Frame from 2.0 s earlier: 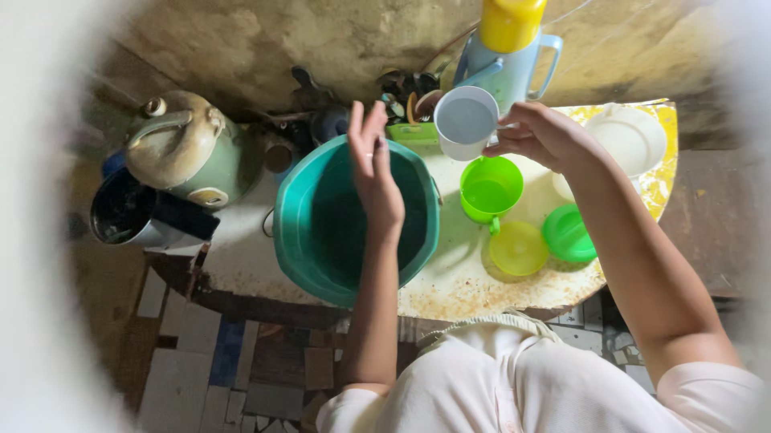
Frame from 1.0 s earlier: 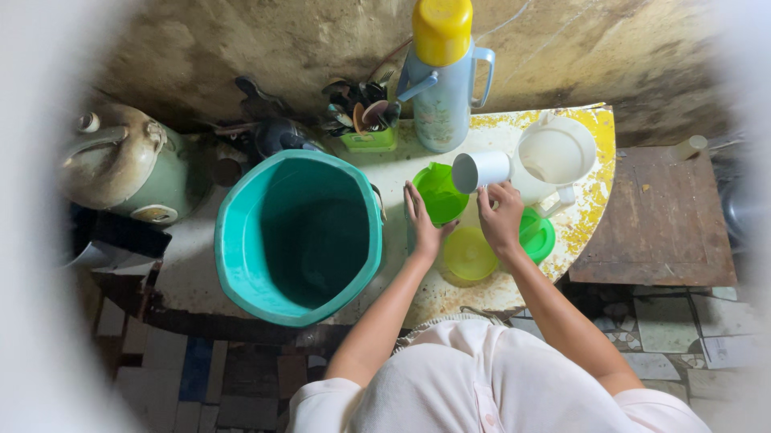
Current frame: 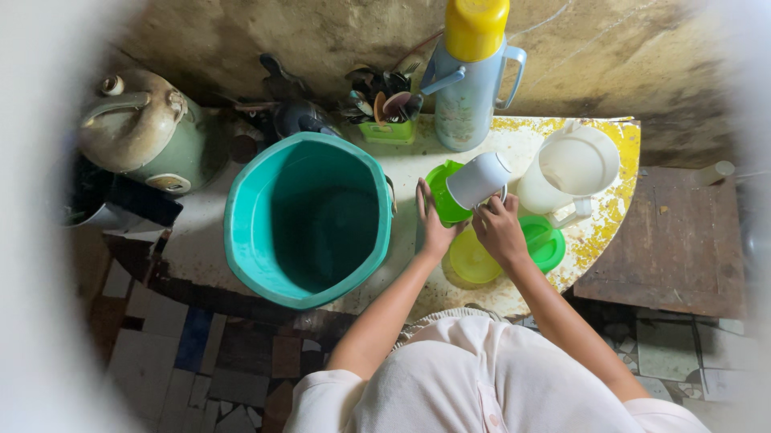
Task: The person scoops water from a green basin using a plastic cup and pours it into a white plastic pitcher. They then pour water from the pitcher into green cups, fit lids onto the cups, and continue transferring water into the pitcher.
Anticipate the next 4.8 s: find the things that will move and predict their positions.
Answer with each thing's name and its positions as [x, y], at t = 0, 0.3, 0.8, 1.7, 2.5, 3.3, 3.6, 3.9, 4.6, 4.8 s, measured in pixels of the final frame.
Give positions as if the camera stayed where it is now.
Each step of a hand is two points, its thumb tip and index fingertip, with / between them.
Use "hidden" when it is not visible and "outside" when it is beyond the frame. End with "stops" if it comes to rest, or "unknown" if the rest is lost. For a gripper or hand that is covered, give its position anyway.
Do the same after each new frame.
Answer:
white plastic cup with handle: [478, 180] [479, 176] [328, 166] [292, 241] [239, 254] [257, 176] [392, 167] [453, 191] [460, 193] [456, 188]
left hand: [474, 213]/[420, 173] [466, 224]/[420, 185] [279, 224]/[286, 211] [173, 202]/[153, 183] [164, 192]/[156, 181] [114, 211]/[127, 183] [270, 218]/[285, 169] [418, 218]/[396, 186] [446, 237]/[386, 184] [445, 237]/[389, 184]
right hand: [477, 217]/[475, 210] [473, 210]/[478, 214] [352, 202]/[358, 202] [283, 238]/[288, 233] [237, 246]/[256, 252] [289, 164]/[297, 181] [424, 170]/[419, 183] [474, 200]/[467, 210] [452, 212]/[462, 221] [447, 212]/[456, 218]

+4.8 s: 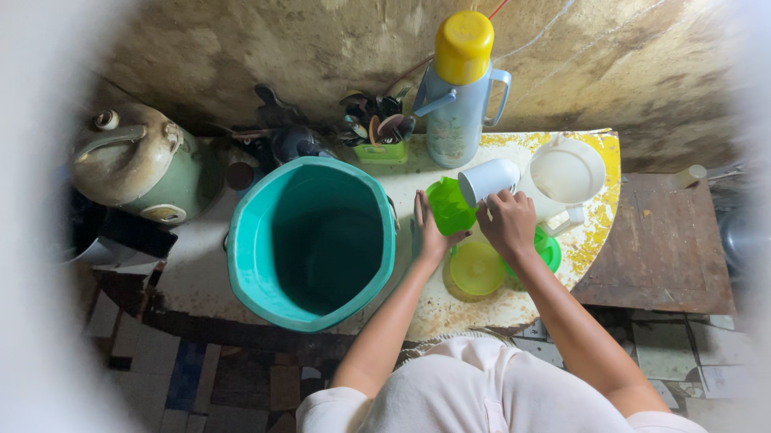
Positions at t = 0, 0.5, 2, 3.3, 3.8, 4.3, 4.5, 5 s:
white plastic cup with handle: [488, 182] [473, 179] [325, 255] [279, 264] [305, 234] [531, 168] [604, 160] [635, 170]
left hand: [477, 231]/[422, 183] [474, 230]/[421, 183] [222, 224]/[188, 208] [206, 235]/[201, 218] [264, 251]/[245, 214] [473, 195]/[469, 166] [538, 195]/[517, 157] [580, 207]/[543, 143]
right hand: [481, 205]/[490, 210] [475, 215]/[478, 212] [324, 250]/[325, 245] [281, 253]/[298, 255] [335, 224]/[335, 242] [564, 184]/[546, 197] [616, 181]/[603, 183] [643, 185]/[631, 187]

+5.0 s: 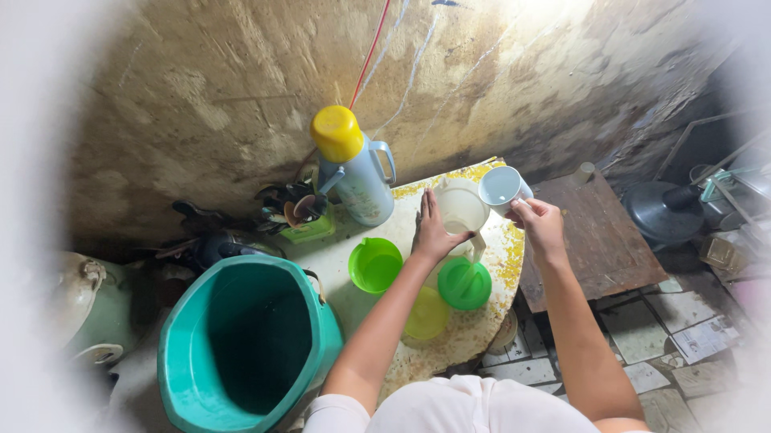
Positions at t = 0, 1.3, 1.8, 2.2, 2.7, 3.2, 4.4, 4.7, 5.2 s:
white plastic cup with handle: [505, 190] [501, 184] [495, 182] [488, 184] [411, 191] [217, 302] [269, 343] [254, 362] [203, 349]
left hand: [476, 233]/[427, 187] [469, 229]/[423, 184] [472, 228]/[422, 182] [470, 231]/[420, 184] [401, 252]/[395, 229] [177, 347]/[160, 335] [155, 327]/[112, 328] [149, 331]/[124, 330] [117, 363]/[106, 350]
right hand: [515, 201]/[508, 205] [492, 202]/[503, 213] [481, 209]/[489, 212] [480, 216]/[485, 218] [418, 208]/[428, 212] [242, 303]/[243, 296] [274, 351]/[279, 343] [250, 355]/[263, 356] [215, 326]/[230, 340]

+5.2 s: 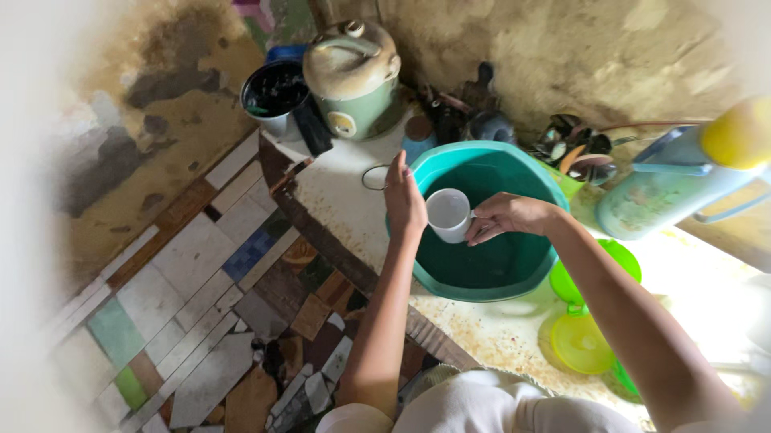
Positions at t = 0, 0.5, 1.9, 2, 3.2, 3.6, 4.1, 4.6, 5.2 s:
white plastic cup with handle: [449, 215] [587, 230] outside outside outside [606, 218] [481, 250] [476, 265] [456, 269]
left hand: [407, 168]/[401, 151] [400, 181]/[404, 166] outside/[770, 300] outside/[768, 298] outside [549, 201]/[549, 165] [438, 175]/[432, 155] stops
right hand: [477, 210]/[470, 229] [638, 255]/[599, 267] outside outside outside [639, 253]/[637, 245] [480, 240]/[484, 242] [459, 259]/[467, 259] [450, 259]/[464, 267]

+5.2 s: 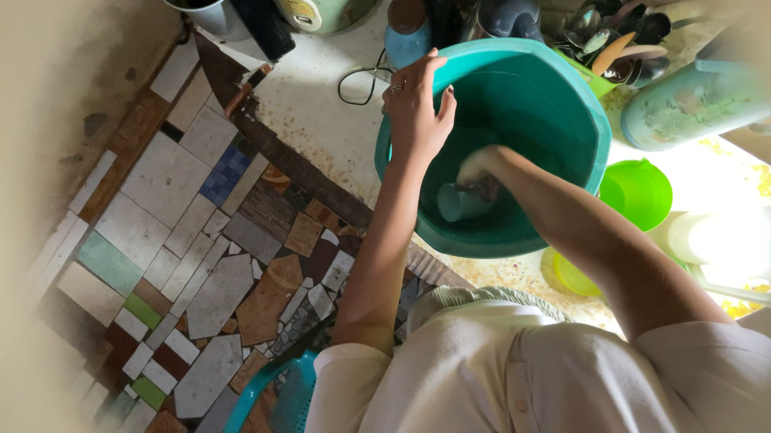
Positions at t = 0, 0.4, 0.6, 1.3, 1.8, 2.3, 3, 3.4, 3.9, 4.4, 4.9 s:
white plastic cup with handle: [461, 201] [436, 156] [469, 139] outside outside outside outside outside outside outside outside
left hand: [447, 91]/[440, 58] [424, 80]/[432, 61] [423, 73]/[436, 48] outside outside outside outside outside outside outside outside
right hand: [454, 190]/[470, 197] [456, 144]/[461, 166] [504, 141]/[500, 166] outside outside outside outside outside outside outside outside

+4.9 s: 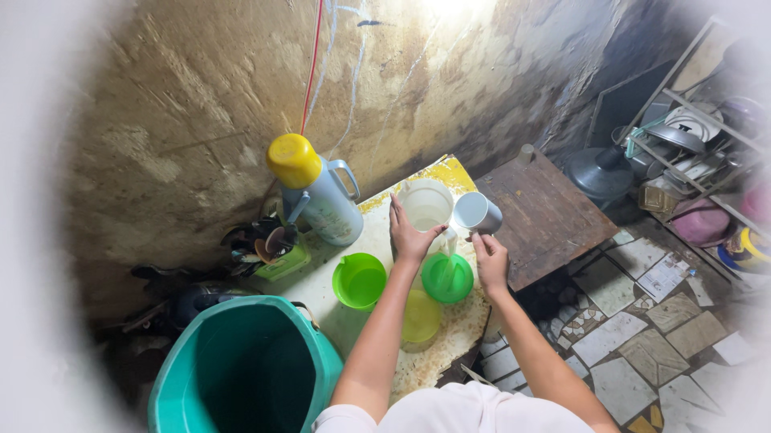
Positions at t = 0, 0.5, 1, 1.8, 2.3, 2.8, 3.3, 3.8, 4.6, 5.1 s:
white plastic cup with handle: [478, 213] [473, 209] [452, 217] [304, 278] [229, 406] [284, 386] [298, 396] [271, 427] [279, 331] [472, 231]
left hand: [448, 224]/[388, 189] [411, 225]/[367, 195] [365, 248]/[336, 225] [217, 355]/[185, 331] [147, 403]/[107, 398] [140, 404]/[116, 396] [140, 407]/[113, 398] [141, 411]/[117, 401] [188, 363]/[183, 333] [396, 249]/[385, 232]
right hand: [473, 230]/[467, 235] [478, 230]/[468, 232] [465, 244]/[454, 246] [327, 310]/[321, 320] [235, 400]/[243, 389] [291, 387]/[292, 379] [285, 402]/[290, 396] [277, 418]/[284, 413] [315, 317]/[313, 337] [503, 237]/[503, 254]

